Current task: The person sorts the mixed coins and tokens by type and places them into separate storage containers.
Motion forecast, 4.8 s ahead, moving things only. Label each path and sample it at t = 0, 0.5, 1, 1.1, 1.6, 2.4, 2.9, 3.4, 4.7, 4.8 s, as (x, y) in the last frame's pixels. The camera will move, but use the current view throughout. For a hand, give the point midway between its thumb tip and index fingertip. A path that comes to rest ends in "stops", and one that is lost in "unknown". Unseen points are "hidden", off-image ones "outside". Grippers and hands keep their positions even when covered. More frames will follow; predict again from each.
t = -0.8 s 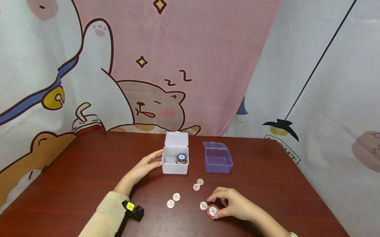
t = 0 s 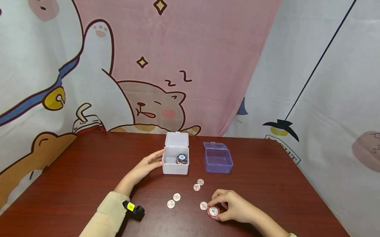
red and white poker chip: (214, 211) (212, 207) (207, 193) (205, 189) (197, 177) (185, 158) (183, 155) stops
right hand: (215, 214) (214, 210) (209, 195) (208, 192) (200, 179) (188, 159) (185, 156) (184, 155) (193, 151) (195, 151)

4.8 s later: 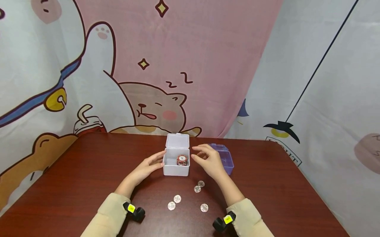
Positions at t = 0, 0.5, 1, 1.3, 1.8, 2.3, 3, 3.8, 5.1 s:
left hand: (169, 158) (169, 158) (169, 158) (169, 158) (169, 158) (169, 158) (169, 158) (165, 158) (177, 205)
right hand: (196, 152) (213, 151) (231, 153) (237, 155) (241, 156) (238, 156) (235, 158) stops

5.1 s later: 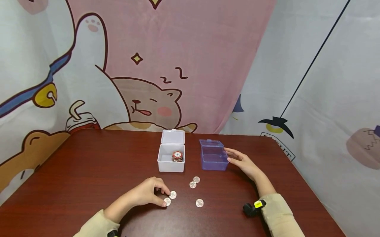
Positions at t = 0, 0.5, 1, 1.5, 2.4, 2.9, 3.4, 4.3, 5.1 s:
silver coin: (167, 201) (167, 201) (167, 200) (167, 199) (167, 198) (166, 198) (166, 198) (175, 198) (192, 181)
left hand: (172, 201) (172, 203) (172, 203) (172, 202) (171, 201) (171, 200) (171, 200) (179, 196) (195, 180)

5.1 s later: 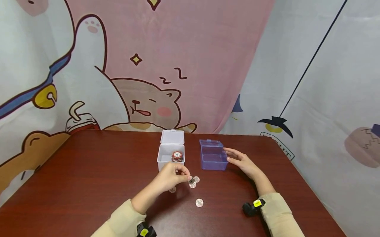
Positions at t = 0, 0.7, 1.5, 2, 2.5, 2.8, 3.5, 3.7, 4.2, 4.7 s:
silver coin: (192, 180) (206, 158) (210, 149) (209, 151) (207, 156) stops
left hand: (194, 179) (209, 156) (213, 148) (212, 150) (212, 150) (213, 149) (217, 153) (217, 155) (216, 167) (210, 183)

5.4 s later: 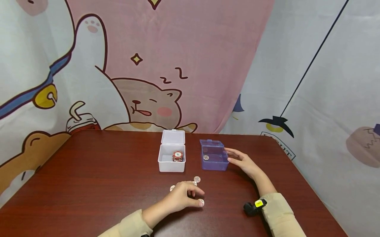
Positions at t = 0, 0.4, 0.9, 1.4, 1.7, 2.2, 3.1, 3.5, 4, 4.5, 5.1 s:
silver coin: (201, 203) (200, 203) (200, 204) (198, 203) (198, 204) (201, 200) (212, 175) (213, 162) (213, 154) (212, 152) (208, 156)
left hand: (208, 201) (208, 206) (206, 207) (204, 206) (204, 203) (207, 197) (216, 173) (217, 159) (217, 152) (216, 150) (213, 150)

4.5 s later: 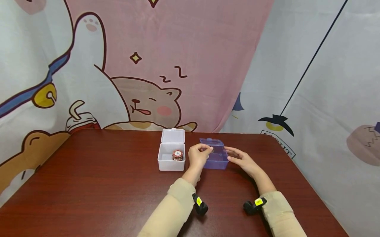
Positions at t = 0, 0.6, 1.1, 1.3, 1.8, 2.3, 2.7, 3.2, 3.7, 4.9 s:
left hand: (216, 149) (213, 149) (213, 148) (214, 149) (215, 153) (213, 163) (206, 170) (191, 176) (182, 182) (178, 190)

